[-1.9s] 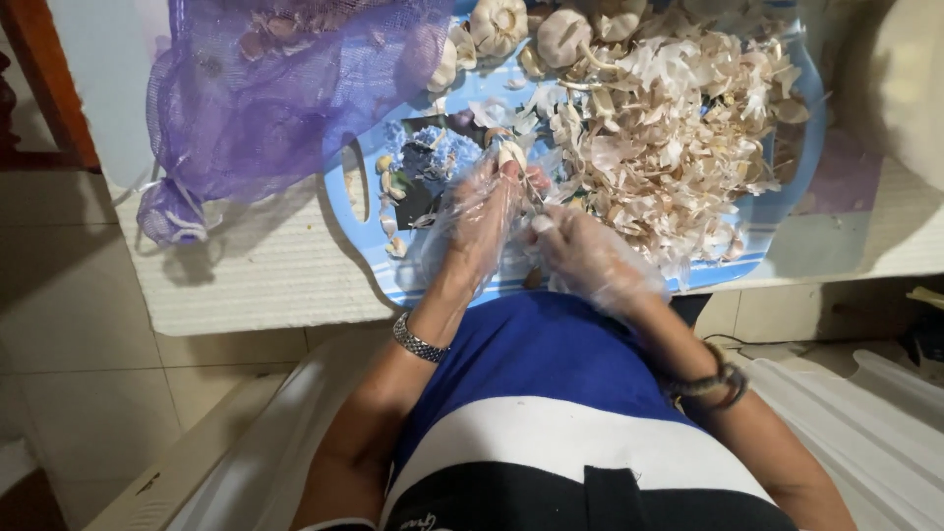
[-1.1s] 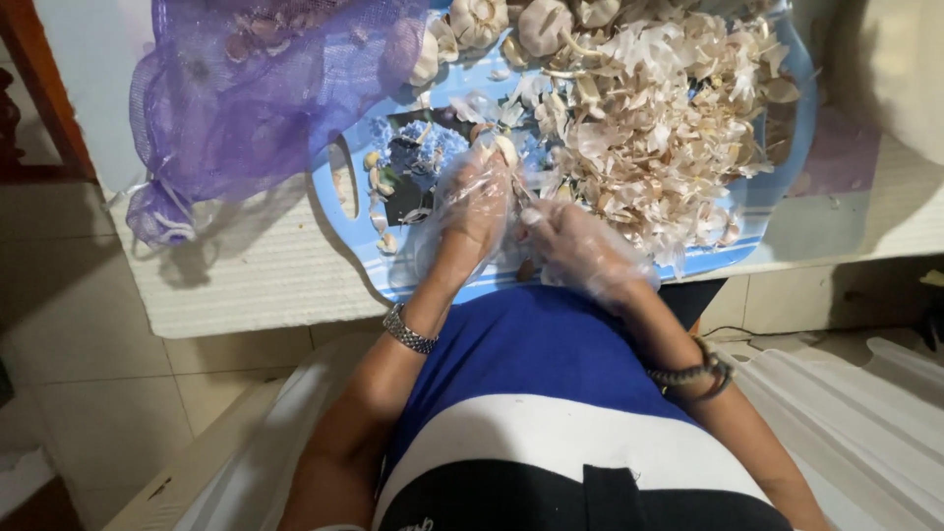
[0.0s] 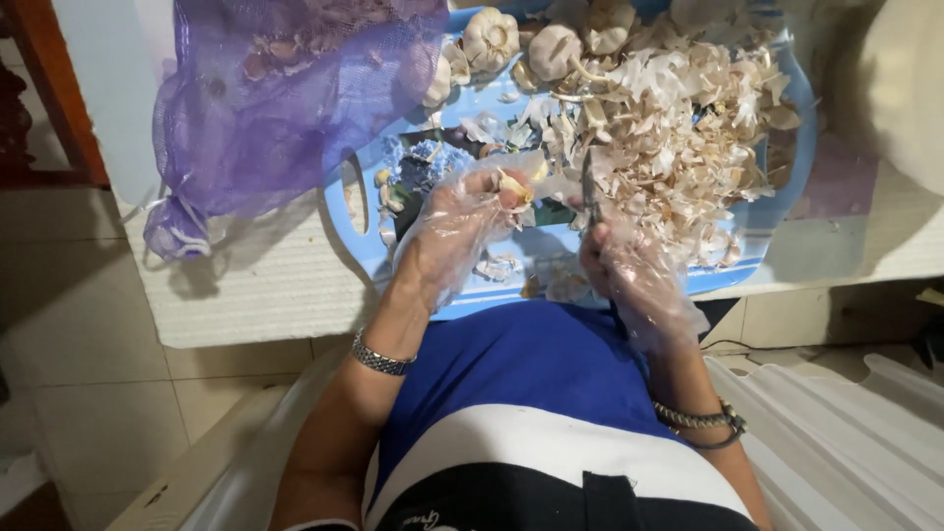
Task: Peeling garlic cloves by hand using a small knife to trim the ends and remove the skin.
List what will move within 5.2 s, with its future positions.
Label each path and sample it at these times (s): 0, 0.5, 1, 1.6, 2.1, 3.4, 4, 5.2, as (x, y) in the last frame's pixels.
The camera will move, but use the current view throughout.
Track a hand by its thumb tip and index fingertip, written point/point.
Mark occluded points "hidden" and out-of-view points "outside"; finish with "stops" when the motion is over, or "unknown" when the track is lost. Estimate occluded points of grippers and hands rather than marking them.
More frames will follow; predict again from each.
small paring knife: (594, 209) (561, 233) (566, 221) (595, 212) (611, 217) (604, 248) (604, 256) (597, 260)
garlic clove: (512, 189) (536, 188) (540, 182) (558, 224) (554, 223) (580, 222) (586, 223) (579, 239)
left hand: (521, 192)/(518, 175) (508, 191)/(540, 166) (500, 191)/(546, 170) (463, 243)/(498, 208) (514, 226)/(558, 199) (598, 217)/(589, 199) (542, 243)/(593, 205) (589, 247)/(585, 217)
right hand: (597, 220)/(586, 252) (567, 258)/(554, 200) (565, 246)/(554, 204) (595, 228)/(580, 194) (617, 238)/(608, 196) (604, 273)/(595, 229) (608, 281)/(603, 246) (602, 279)/(587, 248)

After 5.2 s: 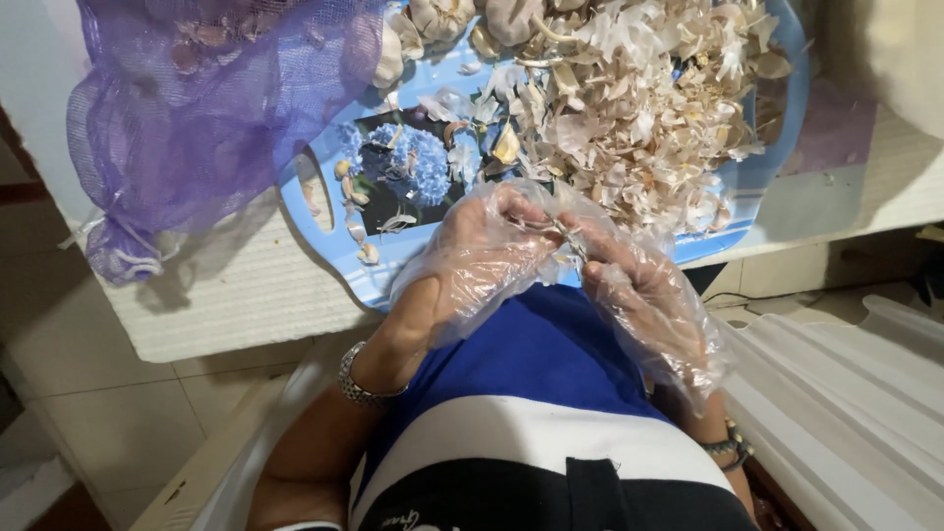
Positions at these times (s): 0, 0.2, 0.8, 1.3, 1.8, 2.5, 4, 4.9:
small paring knife: (575, 248) (571, 249) (571, 240) (592, 217) (576, 238) (572, 240) (591, 239) (601, 242)
garlic clove: (553, 229) (551, 232) (553, 254) (530, 222) (551, 223) (539, 215) (551, 256) (532, 219)
left hand: (563, 238)/(559, 204) (565, 237)/(558, 216) (550, 251)/(556, 221) (485, 246)/(536, 181) (554, 222)/(542, 196) (538, 209)/(540, 200) (539, 266)/(560, 228) (551, 250)/(558, 195)
right hand: (581, 268)/(564, 235) (575, 271)/(562, 236) (579, 262)/(566, 275) (615, 224)/(580, 191) (577, 260)/(559, 222) (579, 264)/(567, 219) (598, 258)/(583, 247) (594, 283)/(591, 225)

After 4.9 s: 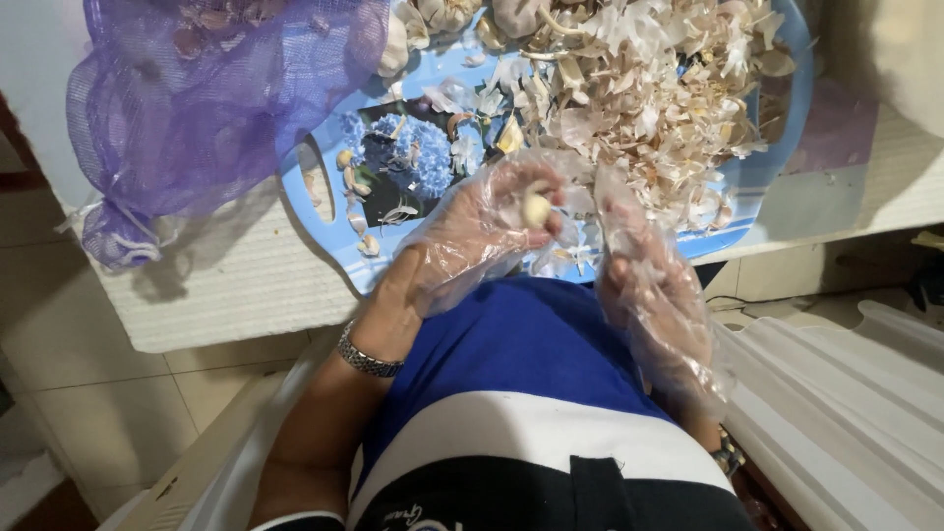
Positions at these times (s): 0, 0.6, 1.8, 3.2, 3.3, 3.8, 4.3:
small paring knife: (606, 233) (589, 256) (590, 251) (589, 255) (592, 256) (610, 242) (594, 259)
garlic clove: (537, 209) (544, 215) (567, 210) (564, 223) (563, 223) (570, 234) (574, 221)
left hand: (556, 240)/(564, 185) (549, 245)/(567, 158) (593, 213)/(588, 194) (549, 223)/(551, 204) (579, 227)/(561, 204) (575, 227)/(571, 208) (583, 224)/(564, 207)
right hand: (599, 275)/(596, 216) (600, 285)/(596, 200) (610, 278)/(592, 220) (605, 276)/(573, 246) (600, 271)/(576, 279) (620, 265)/(594, 258) (607, 282)/(591, 225)

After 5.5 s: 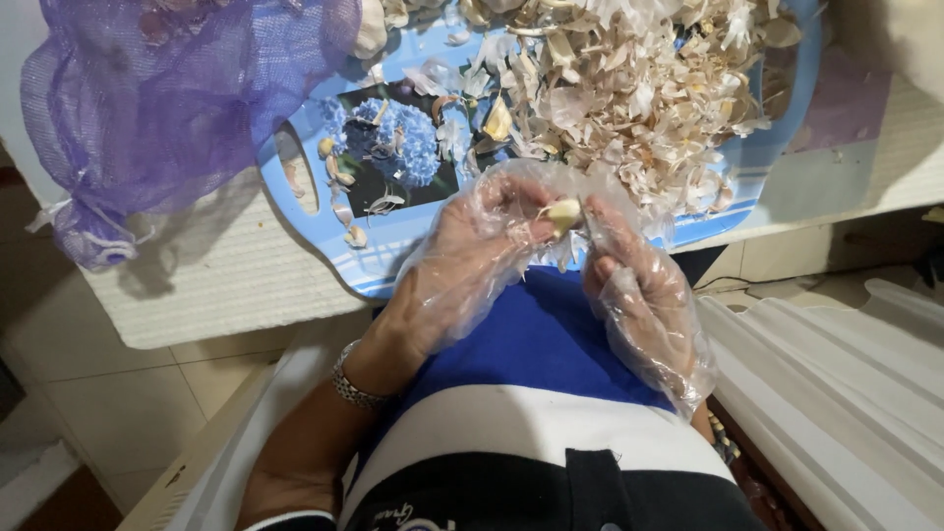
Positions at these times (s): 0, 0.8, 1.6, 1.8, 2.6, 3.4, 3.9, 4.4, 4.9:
small paring knife: (590, 236) (578, 236) (581, 240) (573, 245) (570, 248) (567, 245) (566, 243) (568, 236) (573, 239)
garlic clove: (563, 214) (551, 217) (557, 207) (558, 205) (557, 206) (553, 199) (552, 200) (541, 195) (551, 190)
left hand: (560, 225)/(549, 195) (553, 229)/(566, 195) (558, 219)/(564, 188) (562, 221)/(564, 183) (569, 229)/(554, 175) (565, 218)/(549, 170) (541, 217)/(544, 176) (456, 228)/(527, 173) (534, 198)/(559, 169)
right hand: (603, 261)/(588, 204) (593, 268)/(574, 215) (613, 245)/(580, 243) (579, 251)/(551, 216) (589, 262)/(571, 251) (590, 254)/(554, 252) (607, 260)/(552, 236) (621, 259)/(565, 226) (604, 259)/(556, 234)

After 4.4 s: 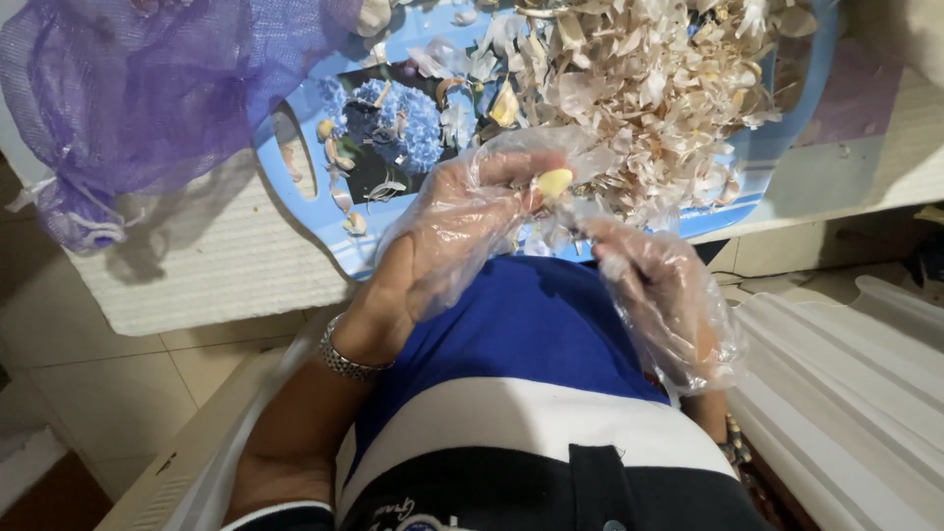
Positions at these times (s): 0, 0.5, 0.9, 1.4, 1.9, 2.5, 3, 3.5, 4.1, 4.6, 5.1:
small paring knife: (575, 227) (581, 230) (600, 209) (591, 215) (573, 232) (583, 233) (574, 222) (558, 217) (549, 241) (543, 242) (553, 227)
garlic clove: (555, 183) (557, 179) (555, 182) (560, 178) (562, 180) (561, 177) (537, 189) (522, 190) (525, 196) (364, 179) (656, 72)
left hand: (466, 216)/(538, 159) (541, 187)/(566, 157) (532, 191)/(556, 161) (435, 223)/(530, 151) (540, 194)/(556, 139) (561, 197)/(579, 154) (522, 177)/(546, 150) (514, 205)/(516, 185) (520, 214)/(522, 192) (380, 205)/(355, 167) (637, 92)/(631, 47)
right hand: (631, 251)/(571, 217) (614, 251)/(564, 225) (613, 237)/(589, 212) (601, 236)/(580, 265) (627, 271)/(604, 281) (666, 237)/(665, 208) (664, 242)/(680, 193) (591, 260)/(574, 218) (576, 269)/(553, 244) (565, 278)/(540, 248) (560, 234)/(549, 230)

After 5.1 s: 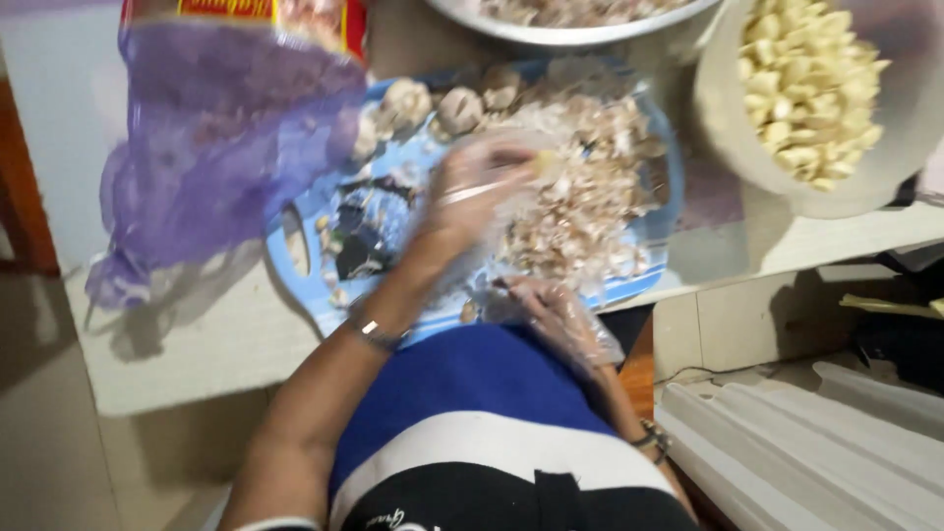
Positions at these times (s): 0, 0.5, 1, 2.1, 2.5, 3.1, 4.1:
small paring knife: (504, 285) hidden hidden (563, 218) (535, 200) (505, 219) (492, 232)
garlic clove with yellowish skin: (463, 202) (463, 202) (463, 202) (501, 176) (497, 224) (492, 236) (489, 256)
left hand: (535, 175)/(526, 150) (745, 77)/(754, 44) (383, 186)/(387, 180) (511, 181)/(501, 167) (509, 230)/(504, 206) (502, 245)/(496, 232) (483, 275)/(482, 271)
right hand: (510, 289)/(503, 289) (545, 263)/(526, 265) (504, 264)/(481, 254) (571, 227)/(554, 221) (531, 202)/(513, 206) (495, 242)/(498, 238) (493, 248)/(490, 239)

